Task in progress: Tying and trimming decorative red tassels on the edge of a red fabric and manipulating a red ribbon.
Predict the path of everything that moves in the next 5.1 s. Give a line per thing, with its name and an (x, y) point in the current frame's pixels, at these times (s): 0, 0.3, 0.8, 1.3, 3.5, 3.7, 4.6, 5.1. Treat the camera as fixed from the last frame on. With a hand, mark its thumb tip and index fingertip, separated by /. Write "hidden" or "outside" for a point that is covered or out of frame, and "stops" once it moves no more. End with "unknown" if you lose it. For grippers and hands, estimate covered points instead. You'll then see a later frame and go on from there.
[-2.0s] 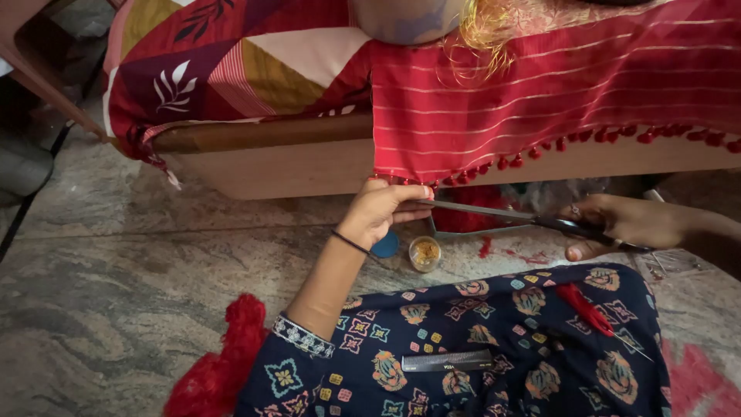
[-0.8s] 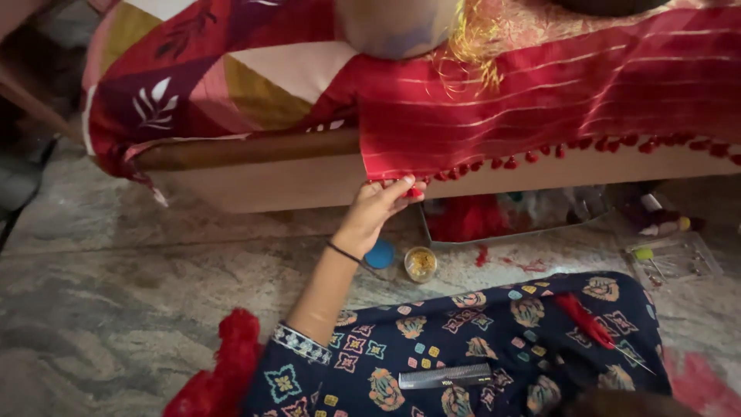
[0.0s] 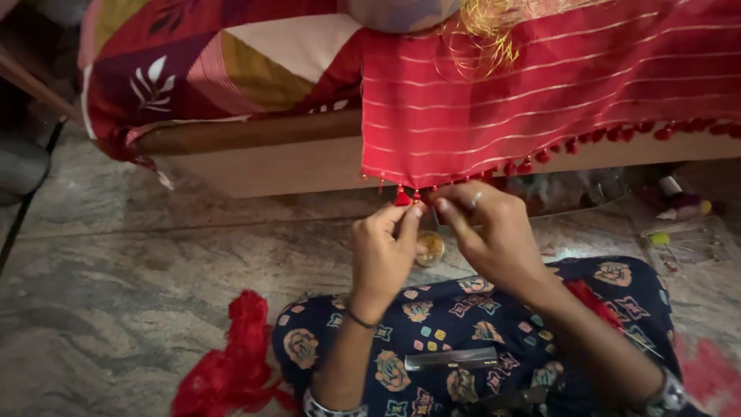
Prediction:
large black-handled scissors: (504, 401) (504, 401) (504, 401) hidden hidden (559, 346) (516, 206) (513, 203)
red striped fabric with tassels: (515, 90) (533, 80) (560, 65) (580, 69) (515, 91) (511, 93) (512, 81) (501, 83)
left hand: (418, 207)/(421, 209) (423, 204)/(424, 212) (413, 194)/(410, 182) (448, 201)/(467, 185) (414, 174)/(415, 166) (408, 173)/(413, 168) (395, 164)/(406, 155) (387, 165)/(397, 157)
right hand: (444, 205)/(440, 196) (426, 190)/(412, 196) (442, 186)/(427, 195) (453, 197)/(442, 207) unknown

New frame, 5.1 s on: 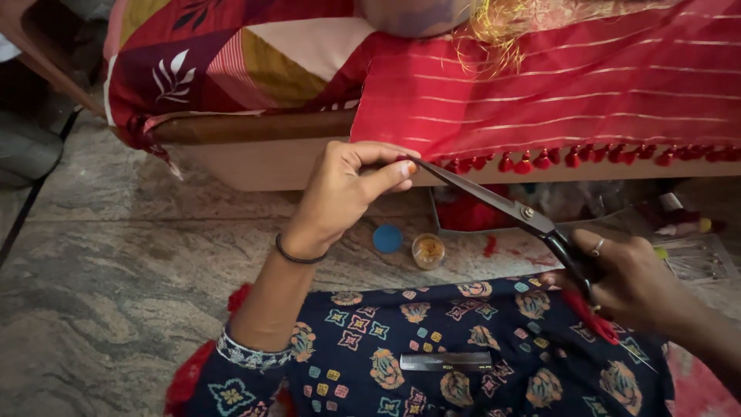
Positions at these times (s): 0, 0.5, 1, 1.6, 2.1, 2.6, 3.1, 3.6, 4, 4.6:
large black-handled scissors: (527, 214) (520, 211) (518, 210) (512, 209) (516, 205) (509, 205) (505, 205) (508, 205) (496, 201) (510, 197)
right hand: (543, 282)/(576, 267) (543, 286)/(554, 260) (540, 282)/(563, 264) (534, 286)/(553, 260) (543, 276)/(562, 257) (534, 280)/(560, 262) (533, 273)/(557, 260) (533, 285)/(550, 254) (518, 278)/(537, 250) (537, 267)/(551, 250)

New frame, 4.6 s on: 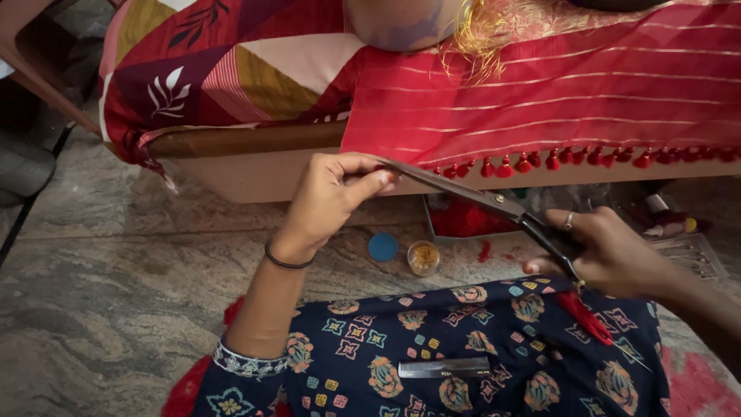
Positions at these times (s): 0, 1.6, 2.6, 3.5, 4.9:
large black-handled scissors: (499, 202) hidden hidden hidden outside
red striped fabric with tassels: (509, 98) (521, 109) (543, 105) (524, 98) (538, 108)
left hand: (385, 175)/(395, 169) (416, 185)/(417, 172) (402, 220)/(393, 215) (423, 204)/(420, 202) (431, 213)/(429, 211)

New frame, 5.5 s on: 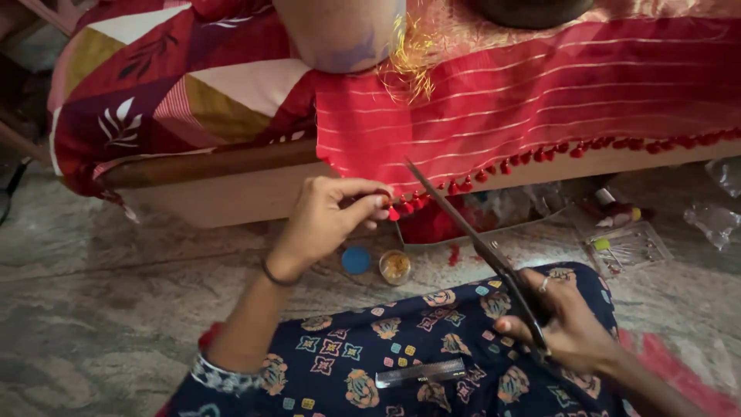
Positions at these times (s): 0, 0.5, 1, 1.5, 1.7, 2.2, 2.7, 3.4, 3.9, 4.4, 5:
large black-handled scissors: (492, 255) (449, 225) (447, 223) (455, 222) (466, 222) (457, 227) (474, 228) outside (476, 409) (476, 409) hidden
red striped fabric with tassels: (475, 102) (469, 98) (474, 95) (481, 93) (480, 93) (487, 96) (484, 89) (459, 109) (450, 110) (469, 117) (458, 106)
left hand: (377, 196)/(387, 190) (355, 181)/(371, 180) (357, 182)/(371, 184) (362, 185)/(375, 185) (363, 185)/(374, 181) (365, 189)/(378, 185) (380, 207)/(380, 197) (346, 194)/(349, 188) (346, 214)/(349, 202) (346, 216)/(347, 200) (355, 205)/(362, 196)
right hand: (497, 329)/(518, 312) (460, 301)/(496, 273) (465, 290)/(492, 272) (470, 284)/(498, 266) (481, 289)/(504, 270) (476, 293)/(500, 274) (484, 292)/(510, 277) outside (442, 362)/(445, 345) (369, 215)/(366, 202) (436, 176)/(412, 172)

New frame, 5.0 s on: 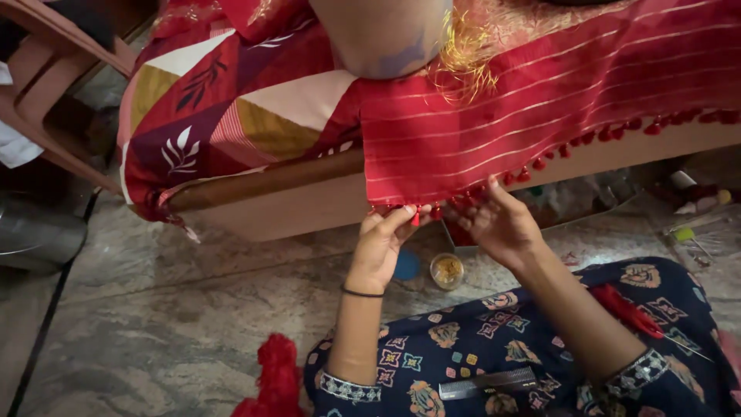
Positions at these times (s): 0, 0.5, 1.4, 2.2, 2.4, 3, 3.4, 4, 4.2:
large black-handled scissors: hidden hidden (552, 411) (538, 249) (541, 251) (535, 244) stops
red striped fabric with tassels: (515, 102) (521, 107) (493, 111) (484, 131) (487, 129) (495, 130) (498, 128) (499, 122) (503, 123)
left hand: (409, 210)/(415, 200) (427, 213)/(419, 193) (422, 197)/(420, 185) (411, 214)/(411, 196) (411, 215)/(412, 195) stops
right hand: (494, 177)/(466, 174) (492, 186)/(474, 172) outside/(608, 411) (618, 298)/(628, 276) (611, 291)/(626, 270) (594, 285)/(600, 260) (588, 281)/(595, 243) (601, 287)/(613, 259) (596, 281)/(611, 260)

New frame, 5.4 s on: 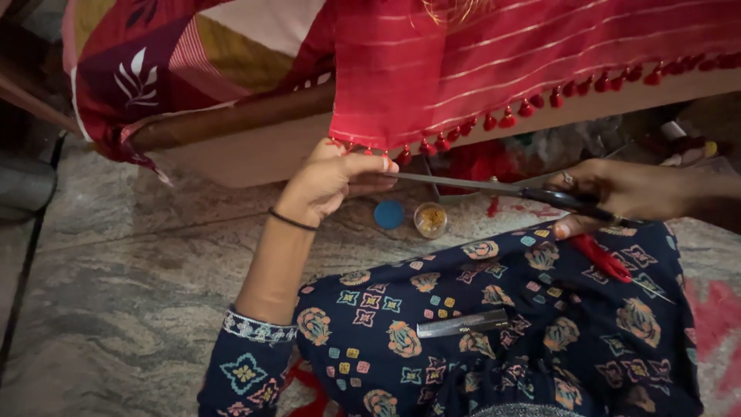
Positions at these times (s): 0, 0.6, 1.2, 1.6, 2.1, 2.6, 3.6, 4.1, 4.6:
large black-handled scissors: (507, 190) (519, 191) (529, 198) (520, 191) (525, 189) (522, 314) hidden hidden hidden
red striped fabric with tassels: (492, 52) (497, 44) (513, 35) (514, 21) (522, 17) (523, 19) (519, 23) (552, 18) (566, 9)
left hand: (384, 163)/(388, 147) (389, 160)/(390, 146) (396, 154)/(399, 147) (397, 155)/(399, 146) (407, 152)/(409, 144) (398, 140)/(408, 142) (353, 139)/(360, 138) (346, 136)/(354, 132) (354, 146)/(357, 144)
right hand: (551, 235)/(573, 216) (581, 232)/(578, 200) (582, 241)/(580, 211) (576, 233)/(580, 205) (579, 231)/(571, 198) (574, 345)/(564, 312) (646, 318)/(657, 293) unknown

